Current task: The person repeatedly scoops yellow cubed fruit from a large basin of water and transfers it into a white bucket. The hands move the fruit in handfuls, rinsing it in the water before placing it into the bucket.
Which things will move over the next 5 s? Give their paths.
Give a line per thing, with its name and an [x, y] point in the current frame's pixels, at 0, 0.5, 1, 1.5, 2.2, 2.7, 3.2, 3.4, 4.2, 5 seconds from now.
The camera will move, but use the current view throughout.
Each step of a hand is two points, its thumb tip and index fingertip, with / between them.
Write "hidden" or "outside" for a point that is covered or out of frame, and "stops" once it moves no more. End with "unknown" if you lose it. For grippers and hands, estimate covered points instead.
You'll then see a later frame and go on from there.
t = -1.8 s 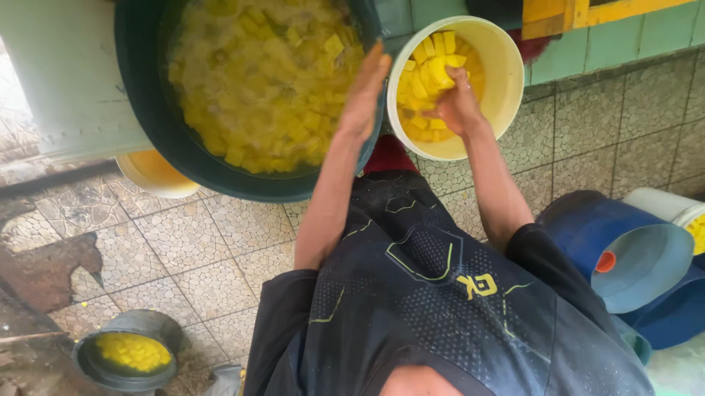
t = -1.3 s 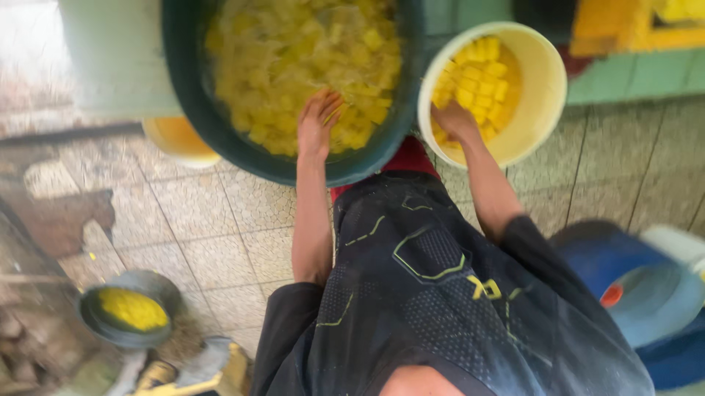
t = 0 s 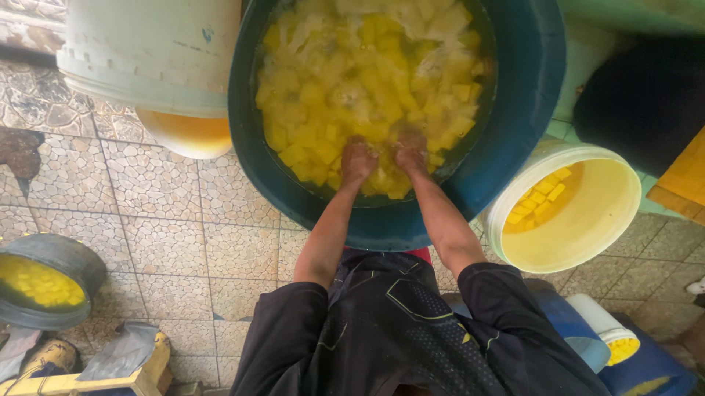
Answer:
handful of yellow cubes: hidden [385, 152] [374, 139] [326, 104] [339, 111] [434, 192] [508, 225] hidden hidden hidden
left hand: [372, 151]/[365, 147] [369, 129]/[385, 126] [345, 132]/[368, 122] [310, 106]/[319, 86] [324, 108]/[331, 91] [399, 161]/[437, 148] [478, 183]/[478, 170] [429, 164]/[432, 151] [354, 159]/[353, 144] [372, 155]/[373, 137]
right hand: [388, 146]/[402, 123] [381, 172]/[393, 142] [382, 155]/[395, 142] [376, 49]/[388, 23] [393, 96]/[392, 82] [419, 228]/[442, 184] [503, 226]/[517, 217] [474, 215]/[500, 207] [403, 147]/[416, 130] [407, 141]/[423, 130]

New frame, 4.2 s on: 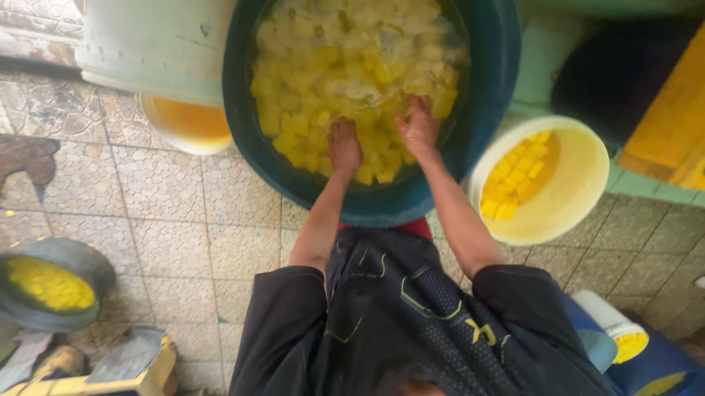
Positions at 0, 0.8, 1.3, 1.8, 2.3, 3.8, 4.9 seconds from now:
handful of yellow cubes: hidden hidden [372, 135] [364, 141] [356, 113] hidden hidden
left hand: [352, 137]/[350, 122] [369, 132]/[368, 114] [359, 122]/[369, 120] [344, 125]/[367, 122] [346, 104]/[349, 94] [280, 129]/[284, 127] [353, 138]/[355, 127]
right hand: [398, 116]/[408, 98] [402, 114]/[417, 103] [391, 115]/[397, 88] [389, 84]/[391, 66] [394, 106]/[399, 88] [493, 149]/[517, 123] [387, 135]/[393, 123]

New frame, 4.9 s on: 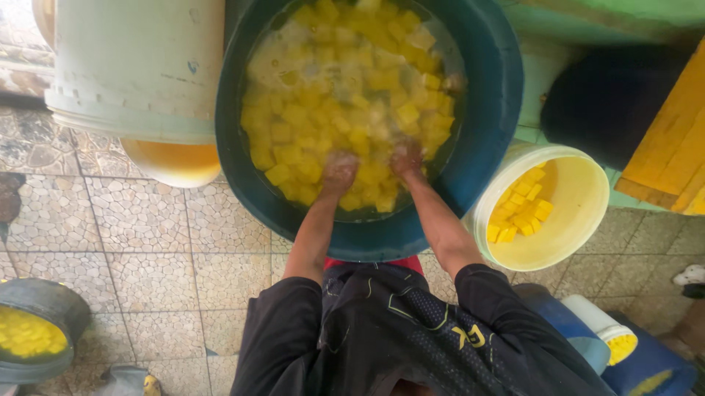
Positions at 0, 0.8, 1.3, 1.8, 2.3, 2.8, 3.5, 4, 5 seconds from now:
handful of yellow cubes: hidden [364, 140] [363, 142] [352, 139] [378, 149] [445, 202] hidden hidden hidden
left hand: [357, 157]/[358, 146] [353, 121]/[365, 125] [354, 124]/[364, 120] [333, 123]/[349, 120] [337, 136]/[369, 124] [404, 173]/[449, 163] [371, 191]/[384, 184] [294, 182]/[304, 174] [375, 148]/[370, 136]
right hand: [388, 153]/[394, 141] [403, 112]/[410, 94] [383, 138]/[400, 118] [416, 90]/[435, 76] [382, 183]/[395, 153] [432, 234]/[449, 187] [506, 189]/[505, 174] [456, 177]/[459, 166] [418, 135]/[421, 129]

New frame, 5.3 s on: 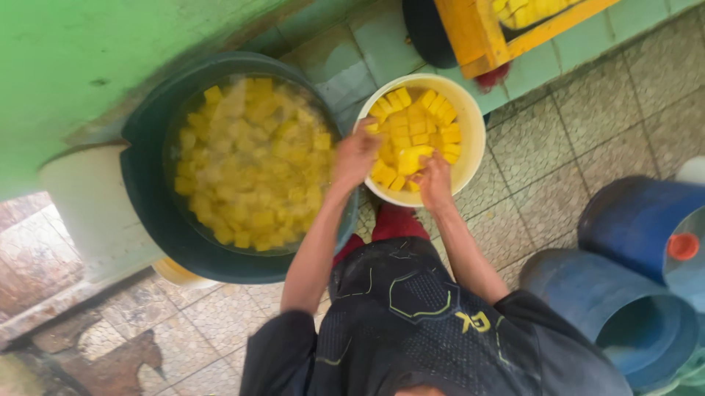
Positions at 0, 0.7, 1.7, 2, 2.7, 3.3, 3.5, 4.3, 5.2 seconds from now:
handful of yellow cubes: hidden hidden hidden hidden [243, 253] [264, 233] [266, 233] [227, 267] [321, 167]
left hand: [376, 143]/[374, 124] [396, 124]/[395, 124] [265, 210]/[251, 205] [273, 209]/[263, 202] [232, 263]/[232, 252] [253, 237]/[255, 228] [253, 233]/[254, 226] [212, 280]/[213, 256] [275, 161]/[308, 127]
right hand: [425, 160]/[425, 149] [402, 110]/[408, 95] [279, 195]/[271, 168] [277, 190]/[277, 174] [218, 236]/[202, 224] [231, 226]/[227, 212] [228, 221]/[215, 211] [239, 218]/[234, 207] [311, 182]/[331, 119]

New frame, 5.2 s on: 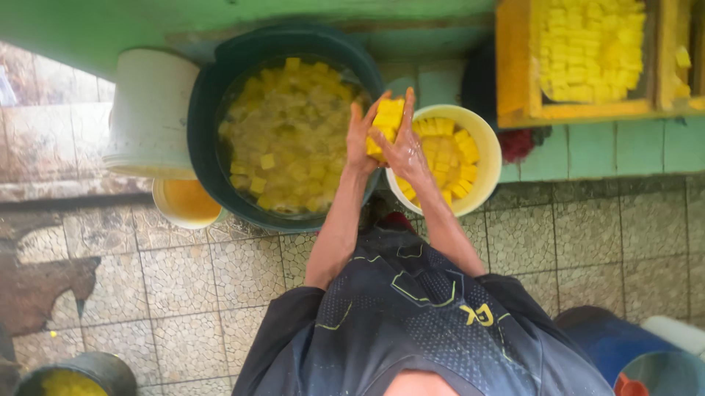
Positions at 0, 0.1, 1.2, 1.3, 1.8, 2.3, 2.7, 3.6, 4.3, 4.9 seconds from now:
handful of yellow cubes: [384, 125] [418, 128] hidden hidden hidden hidden hidden hidden hidden hidden
handful of yellow cubes: hidden hidden hidden hidden hidden [270, 191] [260, 196] [261, 177] [437, 168] hidden
left hand: [353, 106]/[386, 95] [399, 102]/[420, 89] [258, 199]/[258, 199] [254, 199]/[248, 200] [266, 182]/[261, 172] [256, 183]/[264, 178] [246, 194]/[252, 183] [233, 186]/[246, 169] [405, 145]/[412, 136] [282, 180]/[282, 178]
right hand: [374, 131]/[413, 88] [410, 129]/[437, 99] [395, 150]/[400, 139] [347, 164]/[346, 152] [282, 176]/[288, 155] [271, 164]/[276, 159] [265, 176]/[265, 163] [266, 186]/[263, 166] [431, 173]/[439, 154] [415, 176]/[432, 150]

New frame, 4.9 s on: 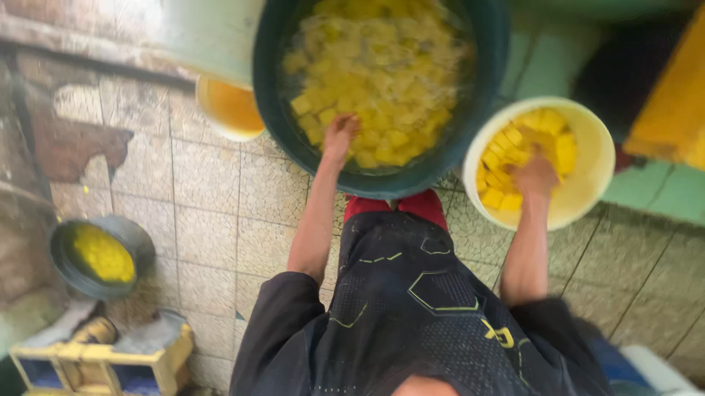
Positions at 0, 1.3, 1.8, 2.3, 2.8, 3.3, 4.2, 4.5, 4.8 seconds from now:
handful of yellow cubes: hidden [371, 117] [480, 136] [554, 148] hidden hidden hidden hidden hidden
handful of yellow cubes: hidden hidden hidden hidden hidden hidden [366, 122] [363, 105] [359, 99]
left hand: [355, 118]/[355, 114] [361, 104]/[369, 101] [464, 109]/[488, 102] [522, 174]/[523, 154] [404, 143]/[401, 135] [348, 118]/[342, 99] [355, 106]/[361, 103] [352, 97]/[357, 91] [349, 91]/[356, 86]
right hand: [503, 165]/[536, 142] [397, 116]/[408, 102] [471, 148]/[494, 124] [541, 157]/[564, 145] [554, 139]/[567, 125] [383, 117]/[388, 106] [403, 73]/[412, 61] [420, 13]/outside [415, 13]/outside

